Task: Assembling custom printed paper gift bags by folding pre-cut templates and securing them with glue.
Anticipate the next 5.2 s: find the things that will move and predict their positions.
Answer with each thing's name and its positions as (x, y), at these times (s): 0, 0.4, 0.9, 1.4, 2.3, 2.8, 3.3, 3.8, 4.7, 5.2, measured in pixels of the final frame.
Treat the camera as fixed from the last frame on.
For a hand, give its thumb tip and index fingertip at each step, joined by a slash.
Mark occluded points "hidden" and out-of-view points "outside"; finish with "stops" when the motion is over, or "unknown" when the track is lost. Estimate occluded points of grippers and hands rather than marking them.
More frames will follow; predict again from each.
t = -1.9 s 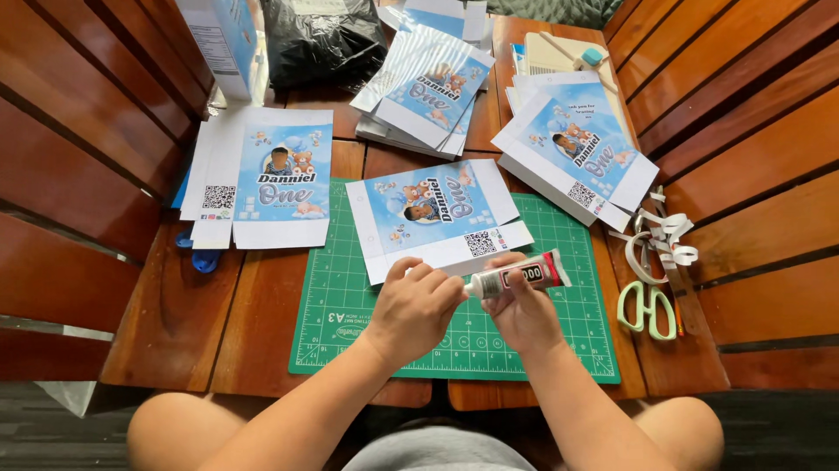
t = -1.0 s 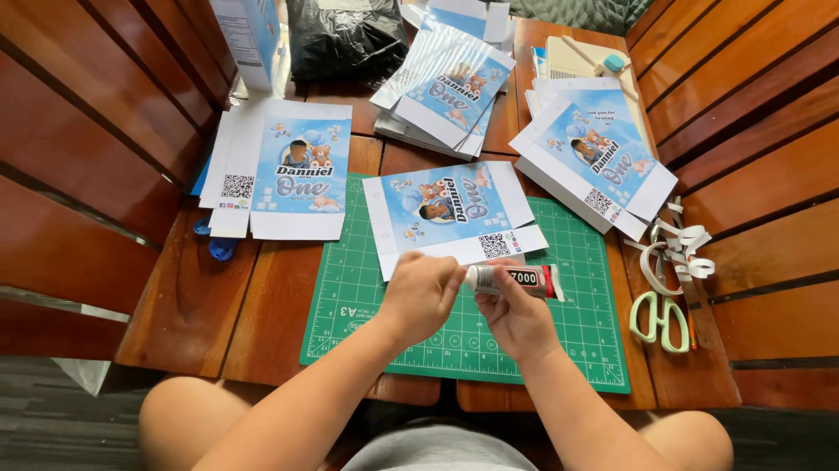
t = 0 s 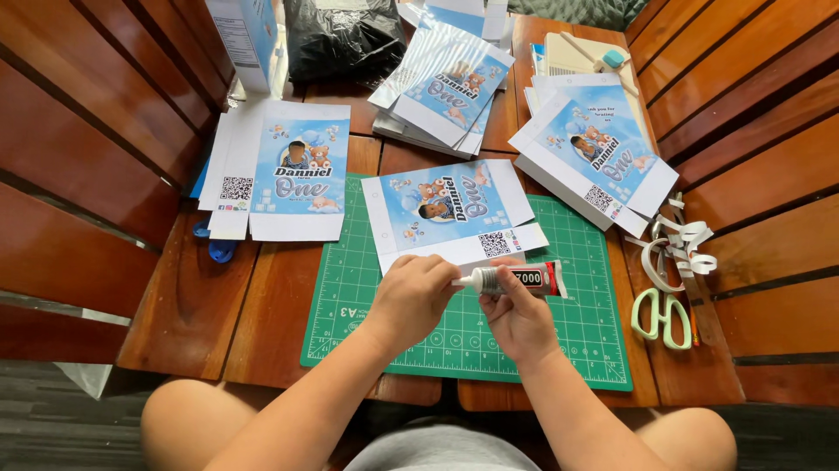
B-7000 glue tube: (516, 279) (513, 281) (532, 274) (551, 271) (511, 231) (492, 249) (456, 262) (454, 262) (467, 261) (479, 258)
small white glue cap: (456, 283) (424, 278) (386, 272) (307, 284) stops
left hand: (457, 282)/(457, 278) (455, 279)/(449, 283) (385, 271)/(382, 284) (303, 286)/(302, 279) (437, 271)/(432, 266) (409, 273)/(409, 257) stops
right hand: (505, 267)/(496, 264) (499, 269)/(491, 264) (522, 263)/(512, 258) (548, 257)/(534, 252) (494, 222)/(493, 215) (463, 245)/(471, 238) (420, 267)/(431, 256) (418, 269)/(428, 258) (431, 264)/(439, 256) (443, 260)/(451, 253)

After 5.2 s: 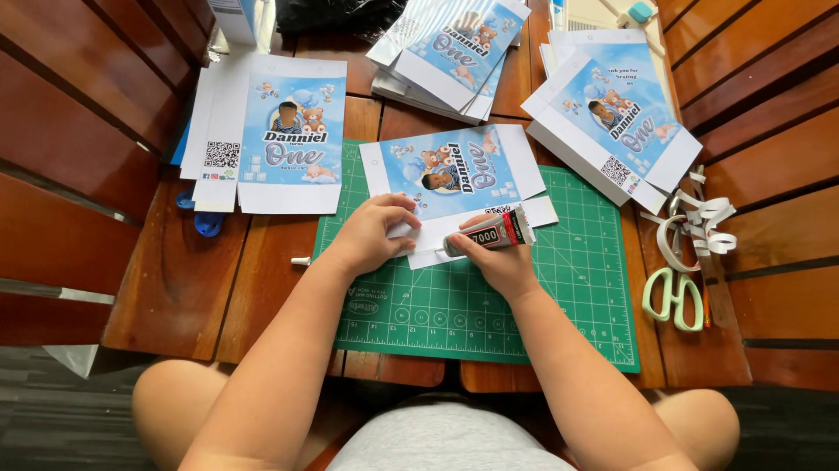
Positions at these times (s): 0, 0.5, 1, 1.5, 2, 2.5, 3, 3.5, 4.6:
B-7000 glue tube: (489, 234) (508, 233) (525, 232) (540, 230) (555, 229) (568, 229) (582, 228) stops
right hand: (450, 236)/(459, 228) (472, 232)/(482, 226) (487, 228)/(496, 223) (500, 226)/(512, 223) (518, 224)/(529, 222) (533, 221)/(543, 221) (546, 219)/(558, 220) (555, 217)/(566, 219) (551, 223)/(563, 224)

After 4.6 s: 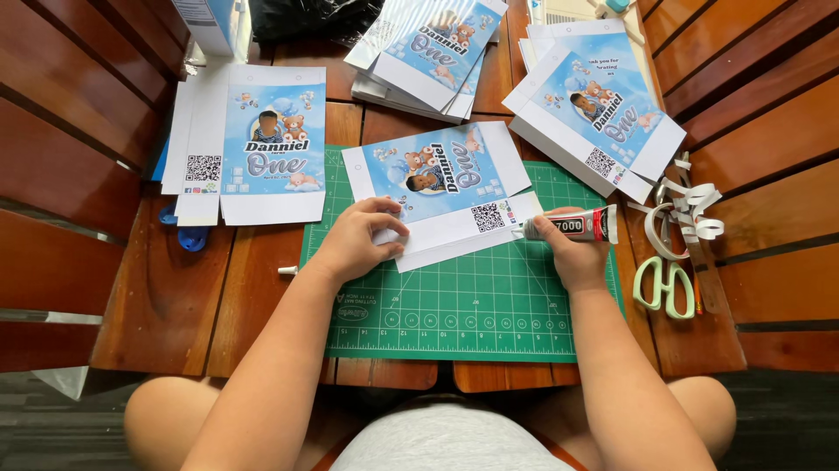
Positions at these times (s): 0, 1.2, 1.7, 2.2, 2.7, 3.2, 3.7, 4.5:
B-7000 glue tube: (570, 226) (530, 232) (507, 235) (487, 238) (465, 241) (452, 246) (472, 239) (609, 245)
right hand: (536, 218)/(548, 218) (493, 227)/(507, 226) (469, 233)/(481, 228) (450, 238)/(461, 231) (428, 245)/(439, 237) (415, 249)/(426, 240) (426, 249)/(436, 241) (646, 227)/(614, 227)

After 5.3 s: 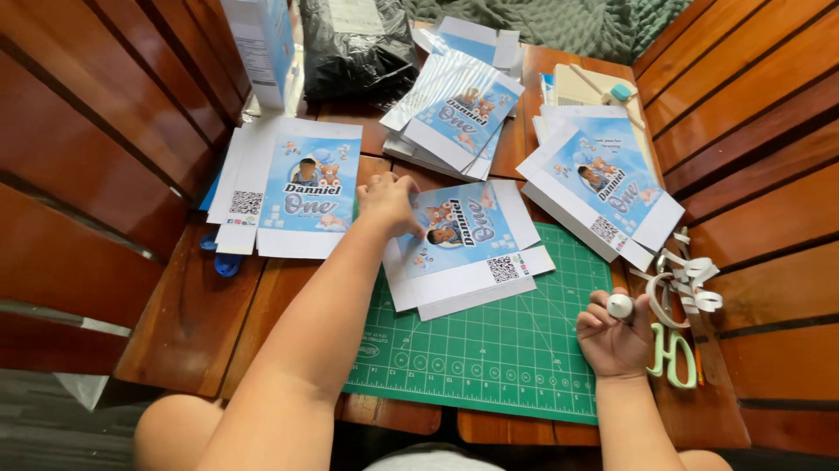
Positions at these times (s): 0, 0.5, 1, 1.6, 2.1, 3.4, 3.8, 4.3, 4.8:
B-7000 glue tube: (620, 306) (620, 305) (622, 305) (616, 313) (617, 306) (558, 273) (501, 282) (462, 286) (461, 288)
blue printed gift bag template: (461, 245) (336, 200) (286, 203) (280, 208) stops
blue printed gift bag template: (602, 191) (602, 191) (602, 191) (602, 191) (603, 188) (467, 250) stops
left hand: (425, 233)/(415, 192) (289, 168)/(293, 150) (228, 156)/(236, 153) (553, 196)/(539, 171) (544, 176)/(541, 170) (419, 295)/(405, 273) (407, 295)/(413, 277) stops
right hand: (651, 298)/(627, 298) (651, 296)/(625, 295) (648, 297)/(626, 296) (646, 303)/(622, 293) (644, 296)/(621, 293) (558, 255)/(544, 255) (472, 268)/(477, 270) (421, 286)/(434, 281) (422, 287)/(437, 281)

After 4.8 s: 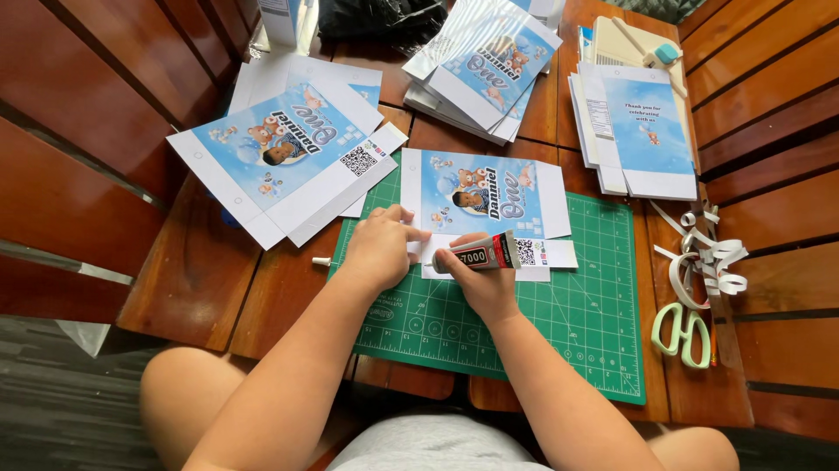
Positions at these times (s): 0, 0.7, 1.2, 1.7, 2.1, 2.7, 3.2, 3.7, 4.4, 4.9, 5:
B-7000 glue tube: (477, 256) (492, 256) (508, 257) (526, 259) (541, 260) (558, 263) (574, 268) (587, 270) (604, 274) stops
right hand: (437, 252)/(452, 247) (452, 250)/(466, 249) (468, 250)/(482, 250) (486, 248)/(498, 252) (499, 249)/(510, 253) (516, 252)/(527, 254) (533, 254)/(545, 257) (548, 256)/(560, 261) (568, 257)/(580, 261) (572, 263)/(585, 267) (569, 264)/(582, 268)

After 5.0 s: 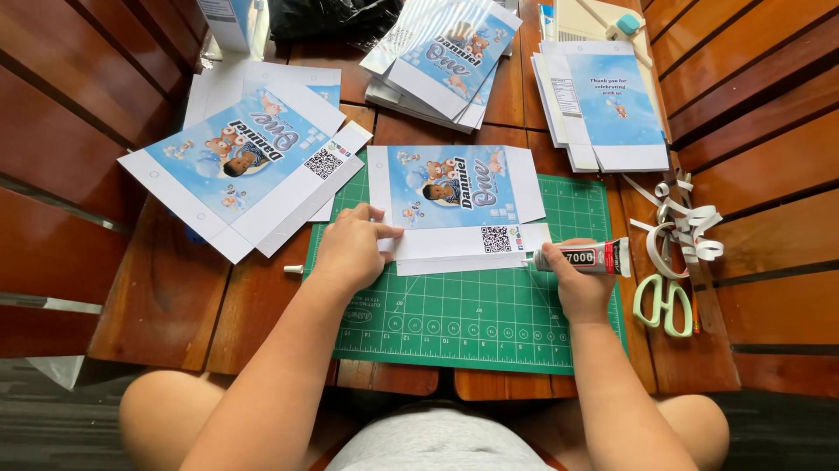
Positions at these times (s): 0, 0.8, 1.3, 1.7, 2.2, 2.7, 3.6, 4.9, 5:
B-7000 glue tube: (582, 258) (541, 258) (517, 253) (495, 252) (473, 251) (451, 253) (531, 251) (516, 245) (513, 245)
right hand: (545, 246)/(557, 249) (502, 248)/(517, 250) (475, 245)/(488, 247) (453, 244)/(466, 246) (430, 246)/(444, 249) (409, 253)/(424, 250) (478, 253)/(498, 245) (474, 255)/(490, 248) (474, 254)/(490, 248)

